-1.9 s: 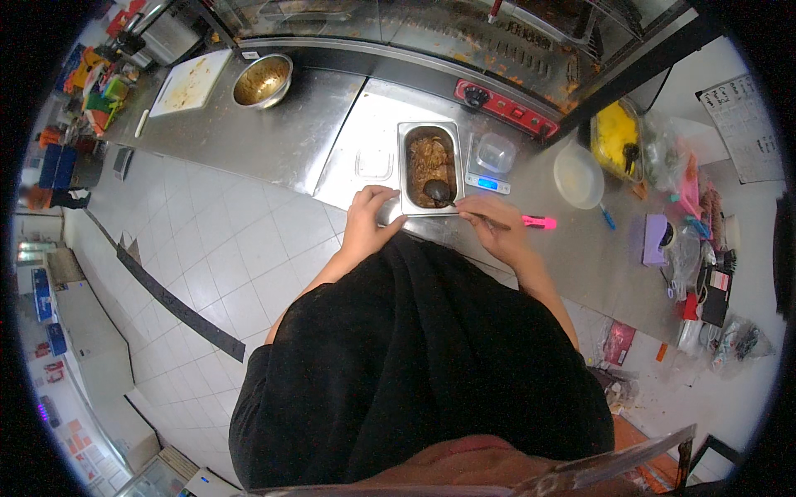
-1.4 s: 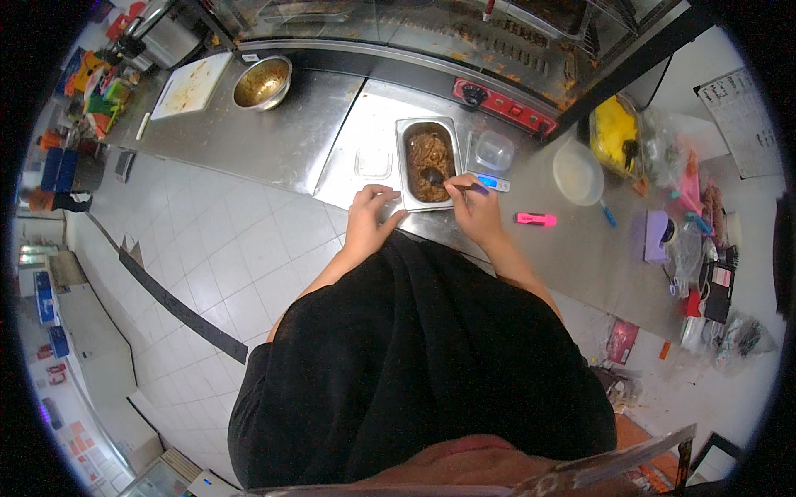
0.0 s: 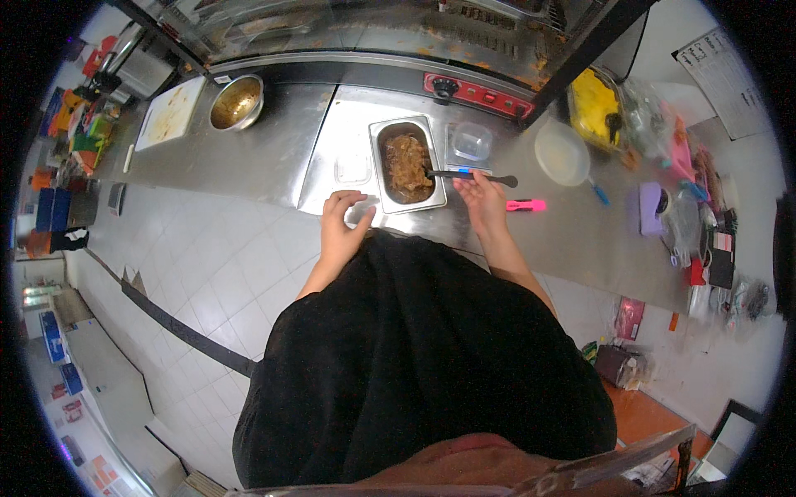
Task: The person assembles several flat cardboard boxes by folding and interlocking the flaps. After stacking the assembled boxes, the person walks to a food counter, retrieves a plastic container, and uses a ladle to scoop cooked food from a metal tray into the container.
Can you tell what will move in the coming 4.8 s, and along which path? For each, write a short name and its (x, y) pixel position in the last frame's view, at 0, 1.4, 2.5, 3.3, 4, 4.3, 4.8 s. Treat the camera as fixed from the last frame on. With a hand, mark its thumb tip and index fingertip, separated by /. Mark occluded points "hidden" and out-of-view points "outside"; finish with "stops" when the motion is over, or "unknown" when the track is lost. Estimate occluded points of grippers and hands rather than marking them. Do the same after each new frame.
black ladle: (463, 175) (513, 154) (438, 189) (463, 181) (458, 181) (472, 170) (514, 158)
right hand: (477, 171)/(472, 173) (505, 156)/(503, 155) (435, 188)/(433, 187) (478, 180)/(473, 179) (470, 175)/(466, 176) (494, 167)/(490, 165) (518, 162)/(518, 157)

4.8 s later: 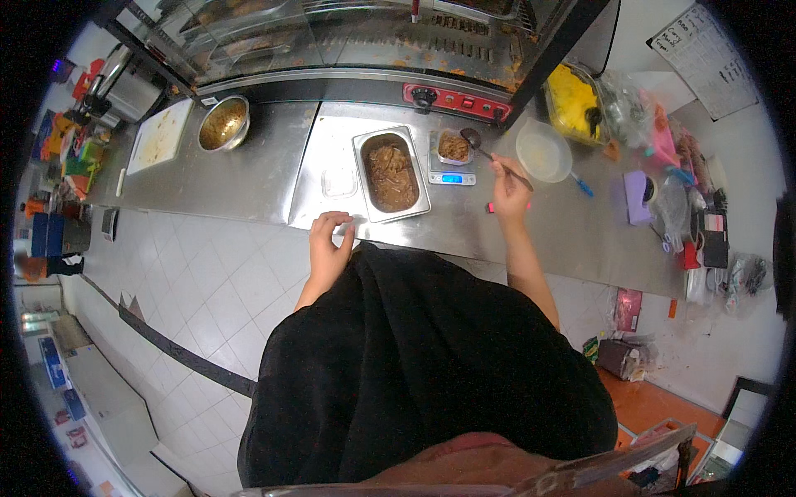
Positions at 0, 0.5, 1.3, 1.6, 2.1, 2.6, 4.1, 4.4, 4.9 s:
black ladle: (495, 160) (470, 157) (426, 170) (425, 169) (450, 157) (496, 158) (423, 216) stops
small clear plastic container: (454, 148) (454, 148) (454, 148) (454, 148) (454, 148) (454, 148) (449, 145) (411, 166) (400, 188)
clear plastic lid: (338, 181) (338, 181) (338, 181) (338, 181) (338, 181) (338, 181) (318, 198) (381, 162) (395, 186)
right hand: (499, 164)/(499, 159) (469, 162)/(467, 157) (427, 171)/(429, 169) (426, 167)/(428, 166) (471, 151)/(466, 152) (497, 163)/(498, 158) (445, 163)/(465, 122) (406, 193)/(422, 126) (399, 214)/(413, 147)

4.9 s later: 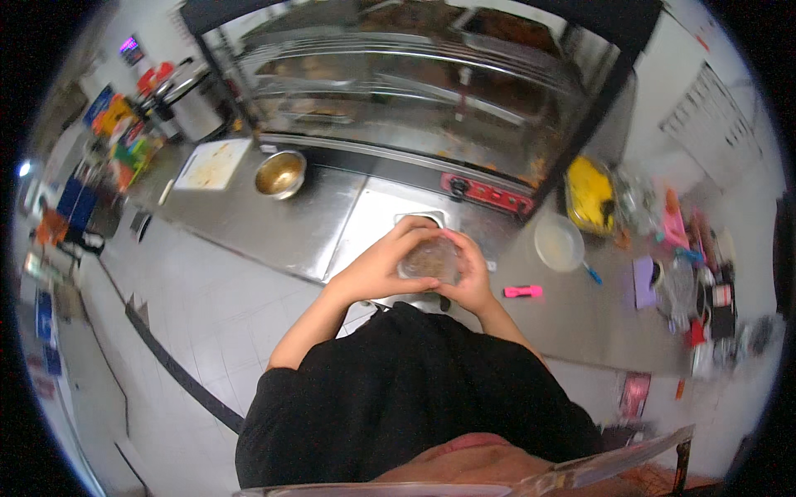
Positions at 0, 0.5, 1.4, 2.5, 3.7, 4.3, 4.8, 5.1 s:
rectangular metal food tray: (419, 224) (419, 224) (419, 224) (420, 253) (508, 153) (503, 141) stops
small clear plastic container: (432, 262) (431, 255) (450, 267) (559, 304) stops
clear plastic lid: (429, 258) (431, 251) (450, 266) (560, 303) stops
sliding glass door with red handle: (410, 82) (410, 82) (410, 82) (410, 82) (410, 82) (405, 84) (464, 88) (460, 101)
left hand: (434, 284)/(438, 234) (431, 282)/(431, 231) (434, 231)/(436, 242) (398, 282)/(395, 280) (477, 162)/(466, 151) (478, 125)/(460, 100) (538, 153)/(526, 117) (535, 172)/(542, 171)
right hand: (427, 285)/(446, 230) (447, 280)/(445, 223) (458, 235)/(446, 245) (507, 274)/(507, 272) (534, 179)/(534, 170) (521, 150)/(515, 141) (541, 209)/(548, 202) (558, 195)/(565, 187)

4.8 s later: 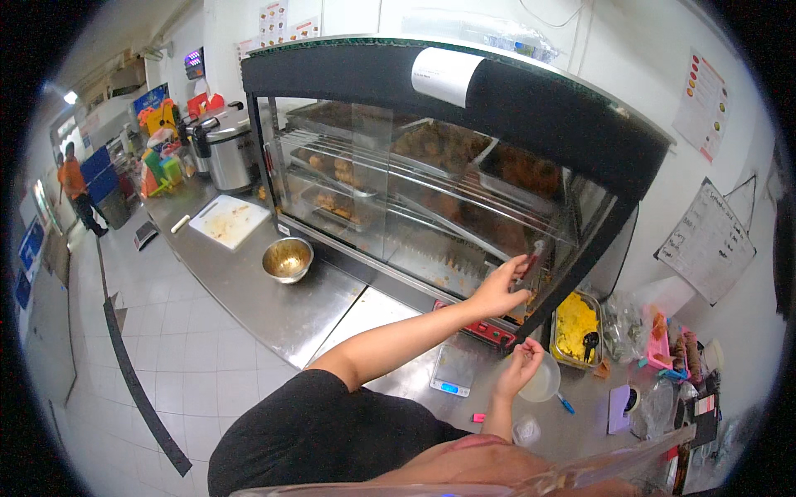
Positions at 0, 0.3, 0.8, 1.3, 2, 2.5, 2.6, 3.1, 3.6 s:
digital kitchen scale: (454, 370) (454, 370) (454, 370) (454, 370) (413, 352) (360, 327) stops
round translucent plastic bowl: (542, 378) (542, 378) (542, 378) (542, 378) (542, 378) (526, 381) (502, 378) (391, 339) (393, 343)
left hand: (527, 294)/(523, 258) (520, 314)/(528, 311) (405, 343)/(429, 311) (370, 421)/(408, 400) (342, 387)/(347, 376) (367, 400)/(380, 378) (365, 400)/(377, 381) (353, 386)/(364, 379) (325, 378)/(329, 368)
right hand: (521, 346)/(529, 340) (538, 336)/(546, 329) (400, 351)/(428, 310) (382, 365)/(394, 330) (406, 379)/(423, 362) (513, 396)/(515, 393) (491, 393)/(493, 389) (395, 372)/(391, 366) (408, 391)/(403, 380)

